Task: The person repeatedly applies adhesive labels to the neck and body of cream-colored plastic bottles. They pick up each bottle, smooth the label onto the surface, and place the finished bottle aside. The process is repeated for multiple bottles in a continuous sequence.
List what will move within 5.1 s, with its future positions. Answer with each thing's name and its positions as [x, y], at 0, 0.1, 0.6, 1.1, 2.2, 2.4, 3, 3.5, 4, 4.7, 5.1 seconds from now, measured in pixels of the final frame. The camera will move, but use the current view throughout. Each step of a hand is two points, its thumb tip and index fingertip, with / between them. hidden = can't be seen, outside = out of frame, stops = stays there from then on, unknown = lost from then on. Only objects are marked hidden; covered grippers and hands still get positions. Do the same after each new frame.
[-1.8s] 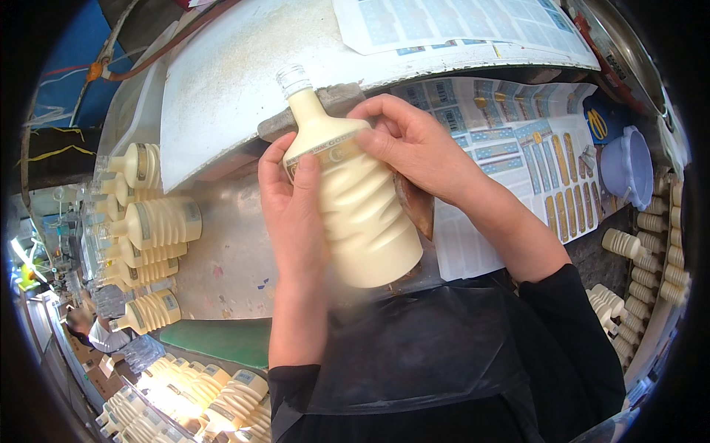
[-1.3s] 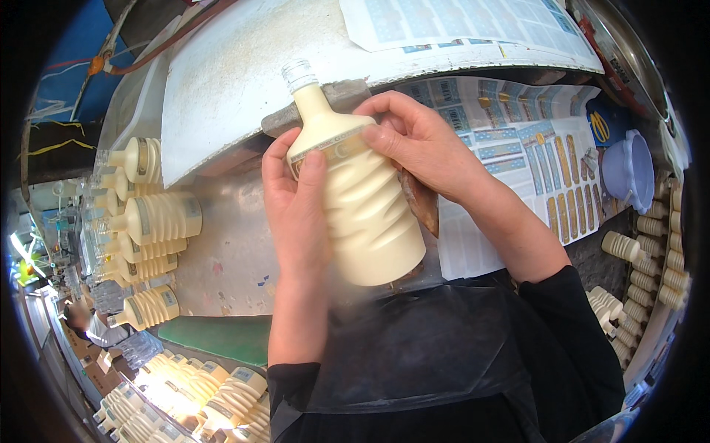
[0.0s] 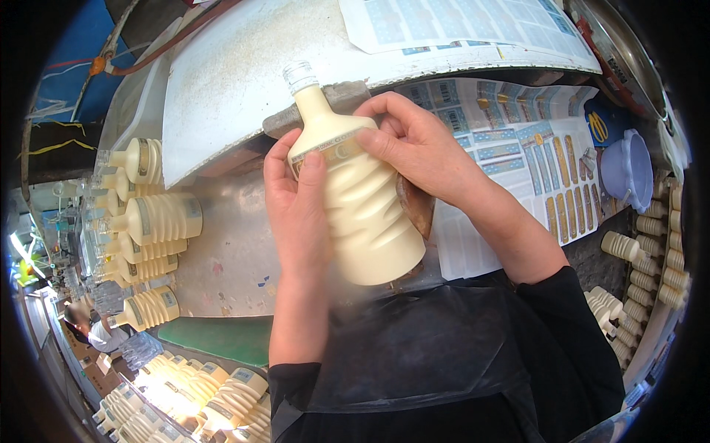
cream ribbed bottle: [356, 195] [356, 194] [356, 195] [357, 194] [358, 193] [358, 194] [363, 194] [362, 194] [373, 194] [365, 194] [360, 192]
flat brown scraper: [418, 206] [421, 205] [419, 203] [400, 119] [417, 192] [417, 193] [421, 189] [429, 186] [435, 168] [423, 140] [330, 203]
gold strip label: [334, 151] [334, 150] [333, 150] [337, 148] [342, 145] [340, 148] [345, 146] [346, 146] [357, 142] [351, 146] [356, 142]
right hand: [359, 135]/[358, 124] [361, 129]/[359, 122] [362, 131]/[357, 124] [403, 92]/[388, 87] [366, 131]/[368, 119] [361, 133]/[364, 121] [367, 126]/[362, 123] [380, 119]/[367, 116] [393, 117]/[375, 116] [415, 92]/[392, 102] [369, 211]/[340, 198]

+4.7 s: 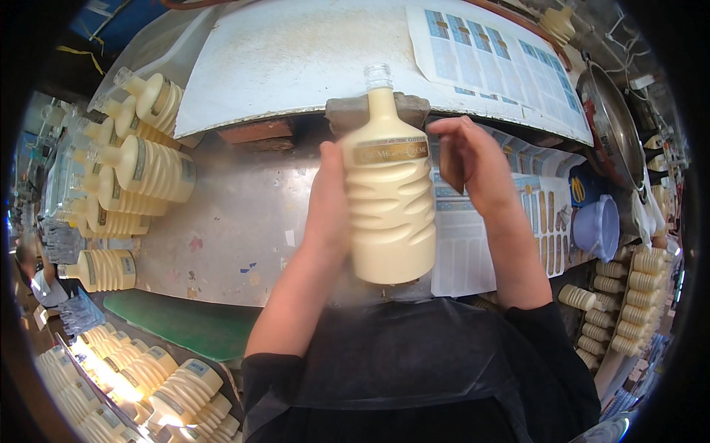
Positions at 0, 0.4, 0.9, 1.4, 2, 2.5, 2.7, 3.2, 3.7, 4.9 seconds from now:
cream ribbed bottle: [389, 197] [391, 193] [393, 172] [400, 198] [393, 199] [391, 203] [394, 199] [389, 202] [389, 189] [386, 151]
flat brown scraper: [451, 164] [383, 190] [403, 147] [419, 112] [384, 99] [378, 99] [405, 105] [382, 100] [415, 100] [371, 162]
gold strip label: [389, 152] [400, 149] [401, 149] [395, 150] [389, 150] [385, 150] [383, 150] [367, 152] [374, 149] [388, 143]
left hand: [334, 141]/[367, 136] [344, 141]/[366, 128] [327, 147]/[363, 131] [368, 150]/[367, 132] [337, 146]/[369, 128] [364, 144]/[369, 130] [365, 151]/[360, 134] [374, 185]/[345, 137] [401, 215]/[336, 146] [397, 211]/[364, 166]
right hand: [458, 123]/[434, 126] [414, 206]/[401, 186] [385, 215]/[366, 201] [432, 112]/[433, 85] [397, 110]/[398, 76] [390, 116]/[390, 83] [418, 108]/[418, 81] [397, 117]/[393, 82] [428, 107]/[429, 77] [373, 208]/[374, 198]

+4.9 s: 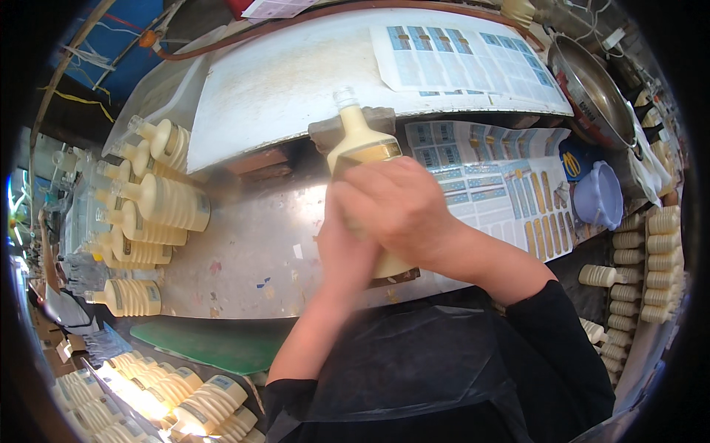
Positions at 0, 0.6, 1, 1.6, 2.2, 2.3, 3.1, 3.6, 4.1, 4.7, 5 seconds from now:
cream ribbed bottle: [366, 161] [371, 197] [371, 196] [357, 147] [365, 195] [366, 195] [364, 197] [360, 196] [366, 195] [373, 197] [372, 195]
flat brown scraper: [347, 169] [356, 117] [400, 123] [457, 175] [492, 215] [483, 214] [507, 207] hidden hidden [447, 294] [442, 294]
gold strip label: [367, 153] [351, 160] [361, 158] [362, 145] [351, 154] [351, 156] [344, 162] [341, 158] [351, 161] [363, 152] [361, 148]
pale blue label with gold emblem: hidden hidden hidden hidden hidden hidden hidden hidden [466, 153] [395, 243] [389, 242]
left hand: [385, 212]/[350, 177] [396, 219]/[336, 162] [390, 220]/[321, 168] [385, 222]/[342, 188] [377, 243]/[319, 199] [380, 242]/[322, 200] [371, 253]/[317, 204] [367, 249]/[314, 204] [367, 244]/[324, 204] [329, 247]/[341, 214] [359, 233]/[334, 212]
right hand: [356, 209]/[354, 199] [372, 118]/[364, 93] [408, 126]/[417, 100] [334, 194]/[327, 179] [485, 168]/[481, 184] [477, 169]/[476, 179] [505, 167]/[505, 163] [476, 141]/[471, 134] [476, 152]/[472, 146] [418, 239]/[414, 234] [417, 237]/[417, 240]

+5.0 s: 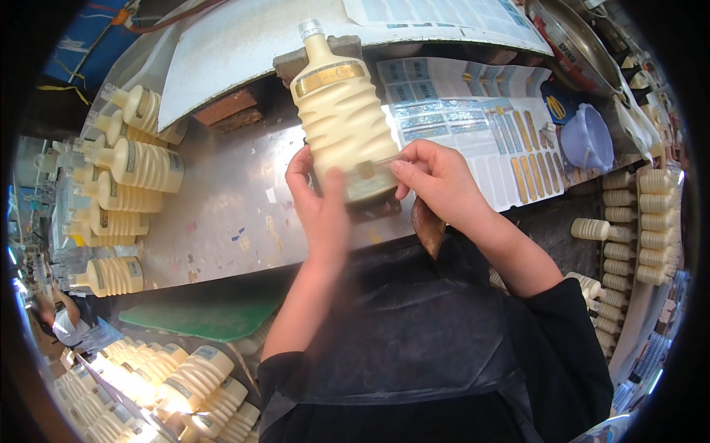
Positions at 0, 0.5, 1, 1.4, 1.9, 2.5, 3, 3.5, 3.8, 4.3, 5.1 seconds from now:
flat brown scraper: [428, 227] [421, 228] [424, 219] [425, 219] [421, 219] [421, 218] [425, 215] [422, 215] [419, 219] [442, 200] [430, 211]
left hand: [332, 166]/[306, 148] [327, 169]/[305, 148] [332, 171]/[308, 145] [331, 171]/[306, 145] [322, 171]/[306, 144] [333, 167]/[305, 146] [327, 165]/[302, 144] [316, 181]/[310, 157] [323, 181]/[310, 155] [371, 192]/[320, 155] [329, 178]/[310, 153]
right hand: [395, 165]/[395, 170] [392, 167]/[398, 172] [385, 163]/[379, 151] [385, 167]/[380, 153] [384, 165]/[379, 151] [387, 159]/[380, 150] [391, 158]/[384, 154] [395, 157]/[381, 150] [390, 160]/[380, 147] [418, 138]/[396, 147] [394, 156]/[386, 140]

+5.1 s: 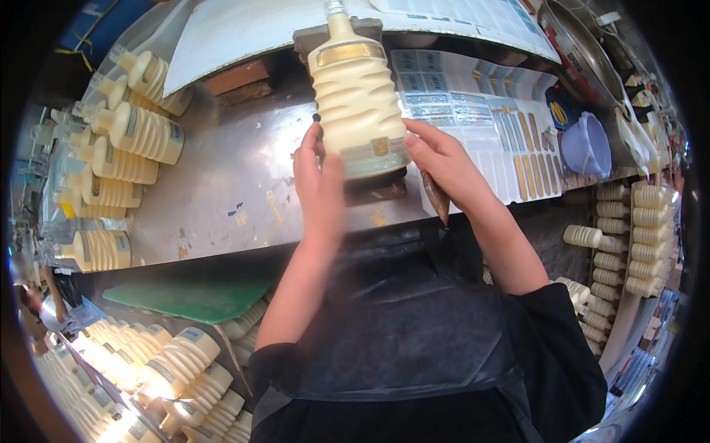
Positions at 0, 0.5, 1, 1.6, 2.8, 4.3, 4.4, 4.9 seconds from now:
flat brown scraper: [436, 197] [424, 199] [435, 186] [389, 153] [367, 179] [415, 160] [383, 167] [422, 156]
pale blue label with gold emblem: [374, 153] [366, 155] [367, 157] [350, 166] [392, 148] [368, 159] [353, 161] [363, 160]
left hand: [338, 154]/[319, 130] [327, 147]/[317, 128] [313, 148]/[312, 127] [325, 150]/[309, 130] [370, 173]/[336, 130] [367, 181]/[321, 135] [362, 170]/[313, 135] [325, 155]/[311, 135]
right hand: [405, 138]/[396, 124] [389, 146]/[389, 126] [413, 124]/[397, 124] [400, 158]/[405, 137] [393, 208]/[386, 190] [422, 151]/[427, 132] [400, 161]/[402, 140] [431, 138]/[433, 128]

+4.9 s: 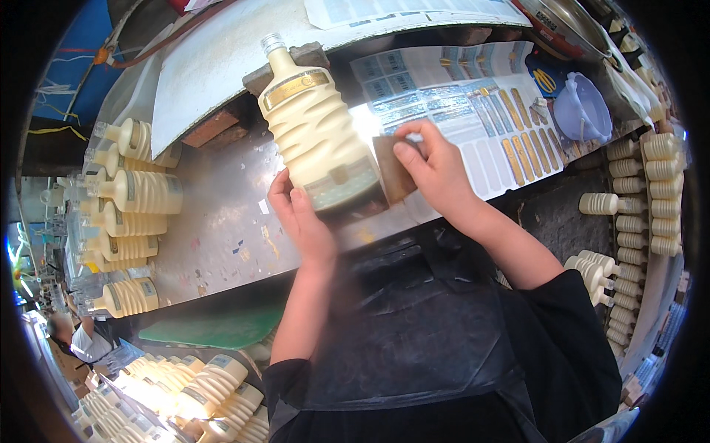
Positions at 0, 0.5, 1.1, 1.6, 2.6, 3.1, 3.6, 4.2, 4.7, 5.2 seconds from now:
cream ribbed bottle: [314, 133] [313, 132] [313, 133] [315, 130] [331, 117] [323, 129] [315, 131] [319, 134] [327, 153] [149, 260]
flat brown scraper: [395, 167] [356, 138] [378, 137] [376, 148] [406, 162] [392, 183] [392, 169] [387, 188] [411, 148] [466, 88]
gold strip label: [295, 87] [297, 88] [297, 89] [302, 87] [315, 68] [305, 85] [298, 89] [309, 87] [333, 128] [141, 249]
pale blue label with gold emblem: [339, 183] [336, 184] [339, 183] [340, 179] [348, 180] [352, 180] [342, 182] [340, 187] [348, 224] hidden
left hand: [300, 188]/[287, 169] [322, 195]/[288, 170] [340, 204]/[293, 168] [340, 198]/[298, 166] [381, 181]/[340, 147] [354, 200]/[302, 170] [294, 183]/[283, 167] [287, 82]/[276, 85] [318, 81]/[295, 85] [116, 254]/[117, 267]
right hand: [400, 148]/[403, 136] [361, 132]/[363, 103] [380, 133]/[381, 106] [381, 142]/[380, 116] [408, 160]/[406, 134] [392, 166]/[397, 149] [396, 156]/[398, 136] [394, 170]/[393, 153] [422, 130]/[413, 119] [475, 88]/[462, 69]

